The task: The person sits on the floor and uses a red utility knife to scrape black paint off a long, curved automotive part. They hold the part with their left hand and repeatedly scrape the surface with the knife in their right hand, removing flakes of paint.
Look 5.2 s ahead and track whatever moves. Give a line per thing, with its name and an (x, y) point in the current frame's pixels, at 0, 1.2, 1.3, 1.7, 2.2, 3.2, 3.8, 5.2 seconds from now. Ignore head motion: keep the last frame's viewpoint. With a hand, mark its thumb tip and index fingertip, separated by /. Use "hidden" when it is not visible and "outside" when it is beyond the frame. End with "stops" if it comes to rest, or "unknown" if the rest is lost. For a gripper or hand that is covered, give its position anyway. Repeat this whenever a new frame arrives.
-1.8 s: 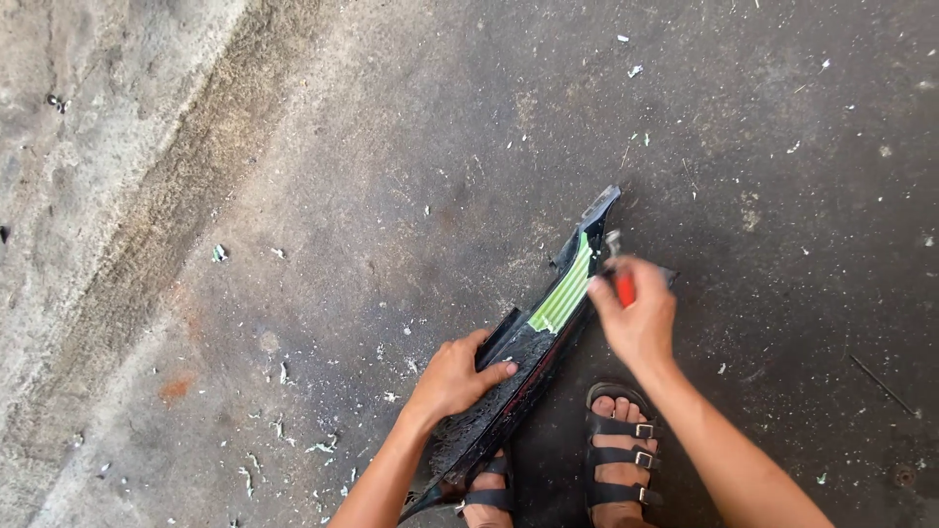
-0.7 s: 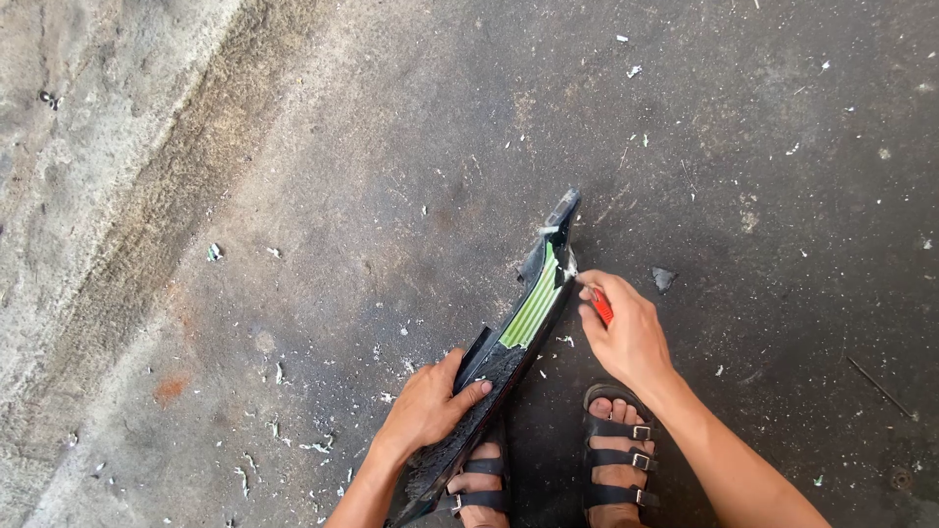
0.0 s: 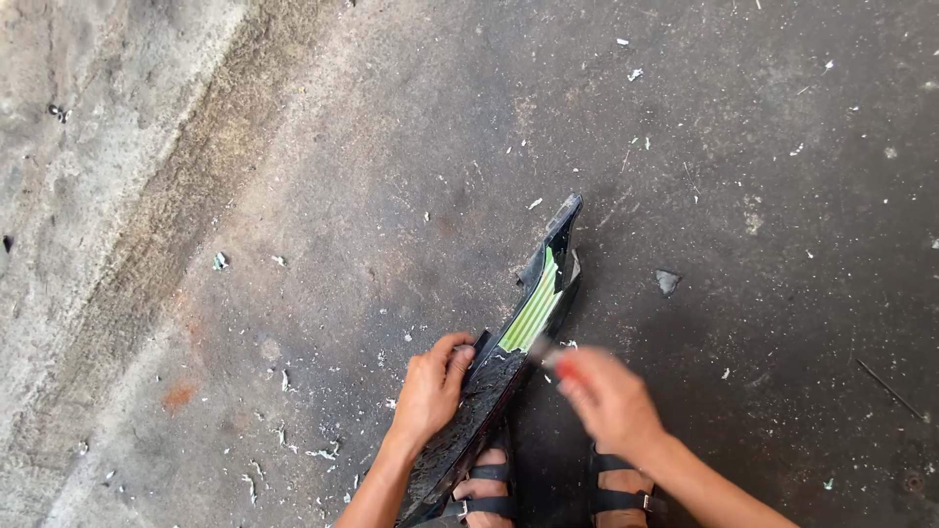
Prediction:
long black curved body panel with green decal: (472, 415) (467, 424) (465, 429) (457, 439) (454, 437) (452, 466) (393, 447) (407, 433)
red utility knife: (563, 365) (526, 386) (567, 327) (591, 302) (538, 354) (522, 380) (526, 383) (533, 416)
left hand: (470, 352)/(470, 341) (482, 389)/(482, 334) (482, 392)/(482, 337) (468, 410)/(474, 343) (457, 403)/(452, 357) (512, 391)/(489, 338) (519, 395)/(486, 341) (531, 429)/(514, 367)
right hand: (564, 383)/(557, 357) (535, 404)/(528, 379) (570, 346)/(569, 319) (594, 322)/(599, 291) (550, 367)/(540, 343) (539, 397)/(529, 379) (540, 395)/(535, 378) (548, 430)/(543, 411)

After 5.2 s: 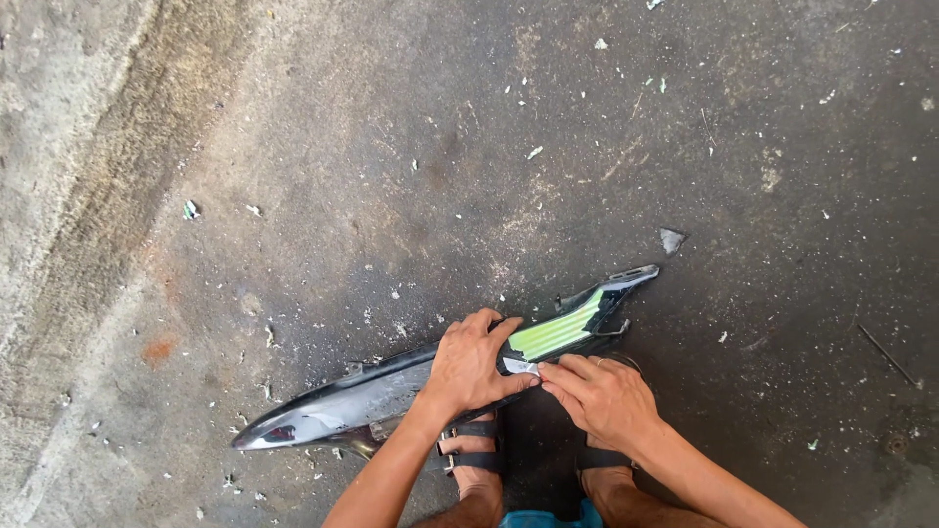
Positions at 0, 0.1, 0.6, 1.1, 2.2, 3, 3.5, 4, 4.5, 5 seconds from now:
red utility knife: (536, 370) (535, 372) (540, 369) (547, 371) (557, 368) (542, 370) (555, 366) (556, 362) (558, 366) (548, 385)
left hand: (533, 382)/(516, 320) (530, 382)/(516, 319) (539, 379)/(514, 323) (550, 381)/(513, 328) (554, 376)/(513, 322) (545, 380)/(511, 324) (559, 375)/(516, 327) (559, 370)/(514, 327) (561, 374)/(517, 333) (529, 393)/(512, 328)
right hand: (550, 384)/(546, 365) (550, 387)/(545, 370) (556, 383)/(552, 367) (562, 385)/(559, 369) (569, 388)/(568, 368) (557, 387)/(558, 367) (568, 384)/(567, 366) (571, 383)/(569, 362) (570, 386)/(567, 366) (562, 398)/(558, 383)

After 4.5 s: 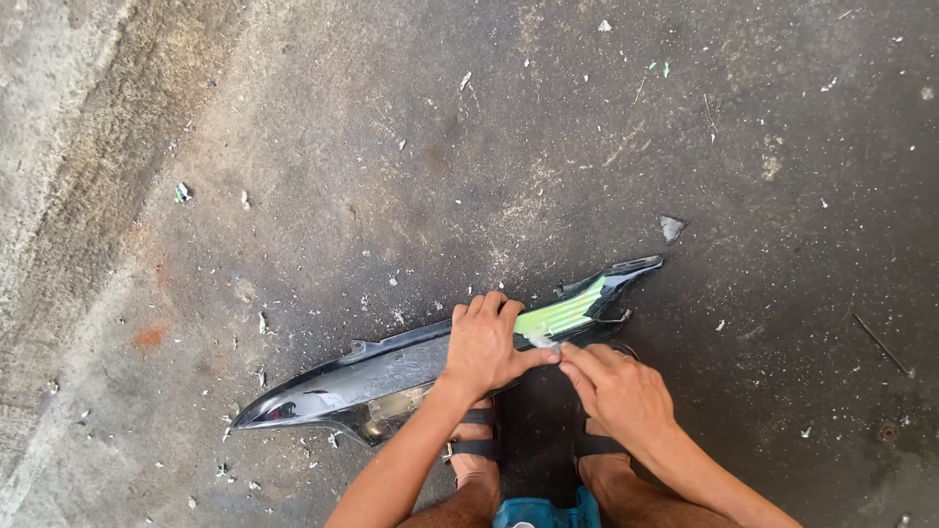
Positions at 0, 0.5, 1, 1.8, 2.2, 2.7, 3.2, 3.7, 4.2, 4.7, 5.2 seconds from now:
long black curved body panel with green decal: (421, 362) (403, 384) (404, 373) (408, 371) (407, 371) (403, 366) (407, 367) (391, 382) (402, 407) (403, 409) (406, 415)
red utility knife: (556, 348) (547, 366) (537, 369) (534, 357) (538, 349) (530, 358) (578, 352) (564, 362) (584, 357) (645, 312) (600, 351)
left hand: (559, 356)/(514, 316) (527, 375)/(509, 311) (527, 394)/(510, 308) (540, 371)/(503, 307) (546, 363)/(498, 318) (538, 376)/(503, 317) (528, 378)/(508, 307) (519, 378)/(480, 321) (541, 384)/(483, 345) (544, 380)/(486, 338) (541, 367)/(481, 324)
right hand: (569, 367)/(565, 347) (561, 379)/(556, 364) (554, 381)/(548, 362) (549, 368)/(549, 358) (552, 362)/(550, 344) (545, 372)/(545, 356) (587, 361)/(584, 348) (576, 374)/(573, 358) (598, 369)/(592, 353) (653, 325)/(653, 313) (603, 370)/(600, 344)

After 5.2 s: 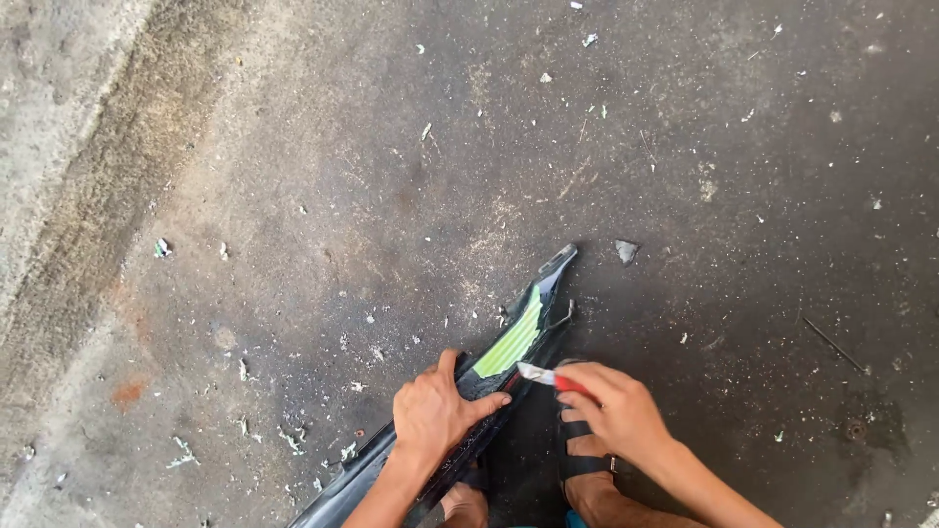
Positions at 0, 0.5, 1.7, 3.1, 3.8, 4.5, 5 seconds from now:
long black curved body panel with green decal: (377, 462) (372, 463) (365, 465) (372, 448) stops
red utility knife: (559, 381) (546, 372) (506, 377) (508, 377) (507, 373) (504, 362) (500, 366)
left hand: (507, 401)/(448, 364) (508, 406)/(453, 351) (491, 391)/(440, 329) (497, 384)/(449, 330) (506, 378)/(447, 325) (506, 368)/(449, 333) (502, 371)/(450, 331)
right hand: (564, 400)/(558, 374) (552, 381)/(546, 363) (516, 391)/(507, 371) (512, 389)/(511, 367) (512, 384)/(510, 367) stops

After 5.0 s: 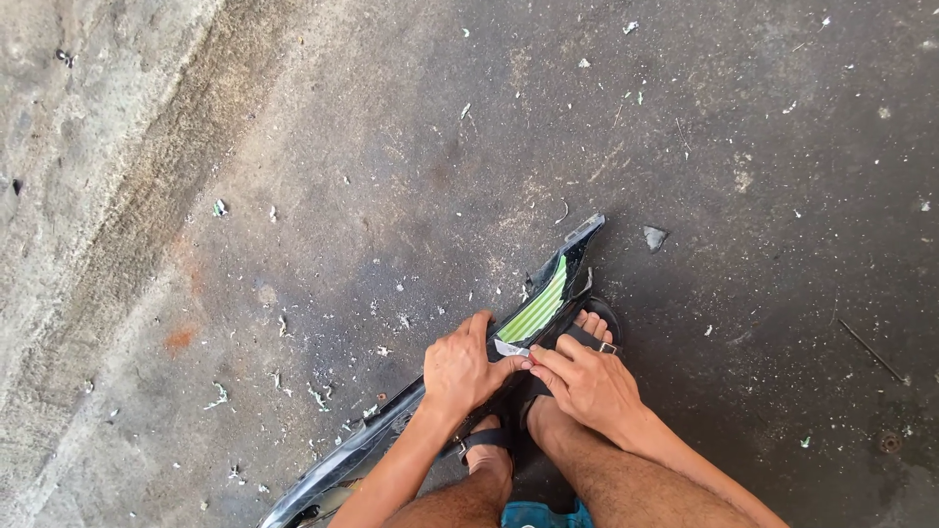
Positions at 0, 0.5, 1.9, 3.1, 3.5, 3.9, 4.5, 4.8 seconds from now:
long black curved body panel with green decal: (403, 412) (403, 411) (412, 407) (413, 404) (420, 399) (416, 398) (404, 408) (402, 406)
red utility knife: (528, 355) (532, 353) (538, 358) (535, 357) (546, 346) (538, 353) (524, 357) (524, 356)
left hand: (530, 360)/(483, 317) (534, 357)/(482, 331) (533, 362)/(496, 326) (536, 369)/(502, 319) (543, 355)/(501, 322) (535, 366)/(502, 317) (524, 369)/(503, 324) (523, 367)/(507, 326)

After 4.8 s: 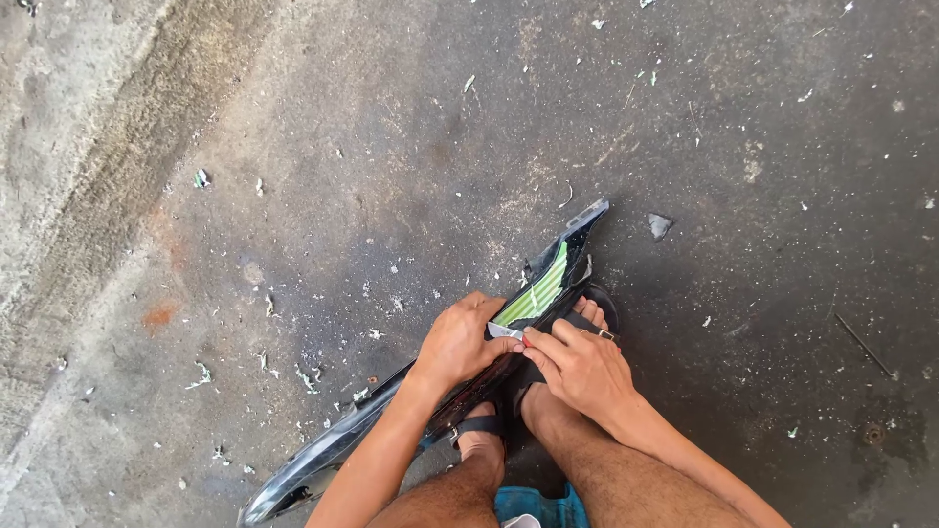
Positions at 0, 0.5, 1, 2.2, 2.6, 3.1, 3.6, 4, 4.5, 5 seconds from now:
long black curved body panel with green decal: (395, 387) (402, 387) (406, 381) (403, 392) (403, 392) (407, 380) (402, 378) (402, 378) (405, 373) (406, 371)
red utility knife: (522, 337) (531, 332) (544, 326) (527, 336) (535, 331) (543, 326) (537, 331) (539, 327) stops
left hand: (521, 349)/(504, 307) (527, 339)/(499, 307) (541, 333)/(487, 318) (523, 345)/(493, 317) (531, 339)/(491, 320) (540, 331)/(483, 320) (527, 337)/(484, 301) (531, 333)/(485, 309) (538, 326)/(484, 310) (540, 327)/(486, 309)
right hand: (532, 350)/(524, 334) (539, 345)/(534, 330) (547, 343)/(548, 326) (534, 348)/(528, 332) (540, 347)/(535, 331) (546, 343)/(545, 323) (540, 345)/(540, 326) (542, 341)/(540, 324) (549, 337)/(544, 319) (548, 335)/(544, 318)

